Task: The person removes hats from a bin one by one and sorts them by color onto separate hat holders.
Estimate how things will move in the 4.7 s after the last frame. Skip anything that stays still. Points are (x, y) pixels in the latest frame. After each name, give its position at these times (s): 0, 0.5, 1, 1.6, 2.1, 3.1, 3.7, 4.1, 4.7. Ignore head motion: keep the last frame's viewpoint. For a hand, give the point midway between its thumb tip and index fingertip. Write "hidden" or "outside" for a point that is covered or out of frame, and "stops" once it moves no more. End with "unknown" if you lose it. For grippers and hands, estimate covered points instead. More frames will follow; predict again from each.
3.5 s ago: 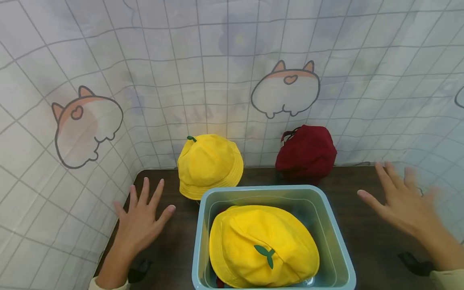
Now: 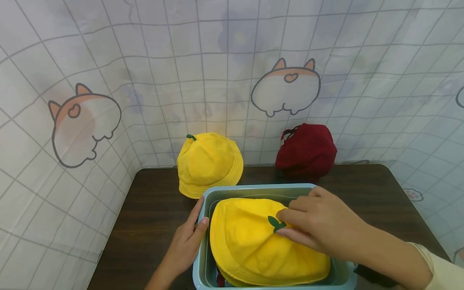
yellow bucket hat with green sprout: (265, 242) (270, 233) (267, 212) (237, 152) (212, 122) (195, 143) (203, 160) (204, 163) (207, 160)
left hand: (206, 204) (206, 203) (206, 202) (206, 203) (205, 203) (206, 203) (205, 203) (206, 203) (166, 175)
right hand: (276, 225) (283, 203) (282, 176) (250, 110) (219, 81) (196, 116) (200, 132) (201, 135) (234, 122)

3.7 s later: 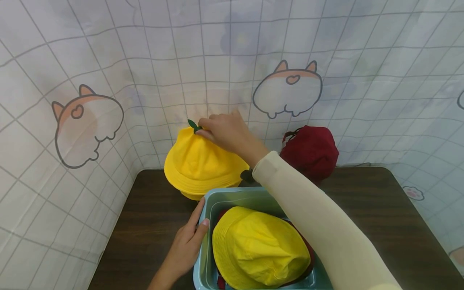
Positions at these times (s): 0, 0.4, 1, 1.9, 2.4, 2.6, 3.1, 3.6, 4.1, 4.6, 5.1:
yellow bucket hat with green sprout: (205, 161) (206, 164) (209, 161) (209, 161) (210, 165) stops
left hand: (207, 205) (207, 205) (168, 176) (171, 173) (173, 180) (175, 180) (177, 181) (178, 181) (178, 181) (176, 180) (190, 187)
right hand: (202, 133) (203, 136) (236, 124) (246, 168) (248, 174) (249, 176) (251, 177) (249, 176) (248, 176) (251, 168) (259, 162)

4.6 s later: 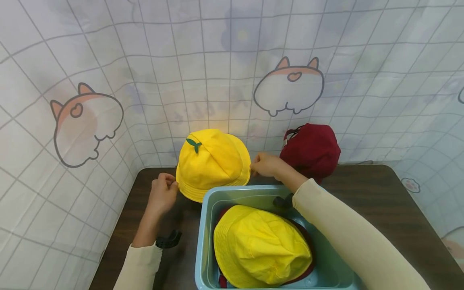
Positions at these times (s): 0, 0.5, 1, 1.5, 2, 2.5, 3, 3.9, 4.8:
plain yellow bucket hat: (262, 246) (262, 246) (262, 246) (262, 246) (260, 246) (259, 246) (262, 247) (268, 228) (223, 136)
left hand: (177, 178) (191, 186) (206, 200) (210, 204) stops
right hand: (252, 167) (260, 160) (268, 213) (276, 246) (282, 250) (280, 250) (286, 241) (282, 188) (229, 91)

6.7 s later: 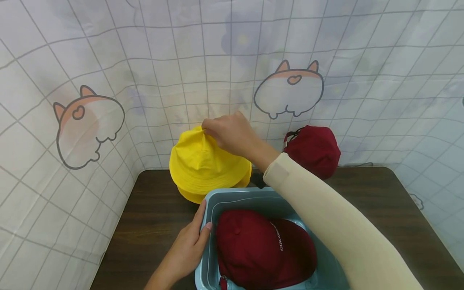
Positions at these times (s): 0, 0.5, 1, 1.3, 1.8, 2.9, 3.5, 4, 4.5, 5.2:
left hand: (210, 207) (188, 189) (170, 166) (171, 168) (174, 173) (176, 154) (180, 153) (182, 161) (177, 154) (192, 183)
right hand: (205, 132) (221, 118) (246, 141) (246, 158) (246, 165) (246, 173) (243, 178) (245, 181) (247, 175) (245, 181)

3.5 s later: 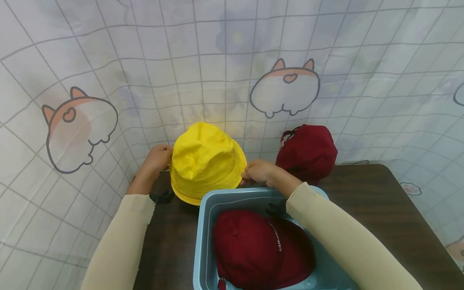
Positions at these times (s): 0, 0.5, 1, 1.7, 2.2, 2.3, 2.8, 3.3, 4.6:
dark red baseball cap: (262, 250) (262, 250) (262, 250) (262, 250) (262, 250) (262, 250) (262, 256) (262, 255) (275, 225)
left hand: (176, 154) (178, 162) (173, 155) (188, 185) (203, 206) (206, 208) (208, 212) stops
right hand: (240, 178) (242, 182) (244, 175) (242, 182) (235, 217) (233, 222) (232, 235) (239, 230) (290, 195)

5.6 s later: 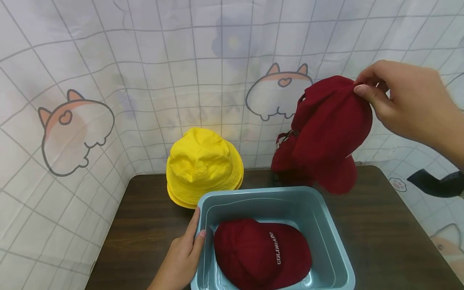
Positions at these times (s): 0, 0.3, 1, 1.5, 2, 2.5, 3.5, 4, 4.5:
dark red baseball cap: (331, 130) (319, 126) (312, 141) (311, 153) (306, 157) stops
left hand: (205, 216) (205, 215) (204, 216) (204, 216) (204, 216) (203, 215) (206, 212) (239, 147) (272, 136)
right hand: (352, 90) (335, 86) (305, 109) (320, 125) (316, 136) (315, 140) (330, 128) (366, 138) (341, 171)

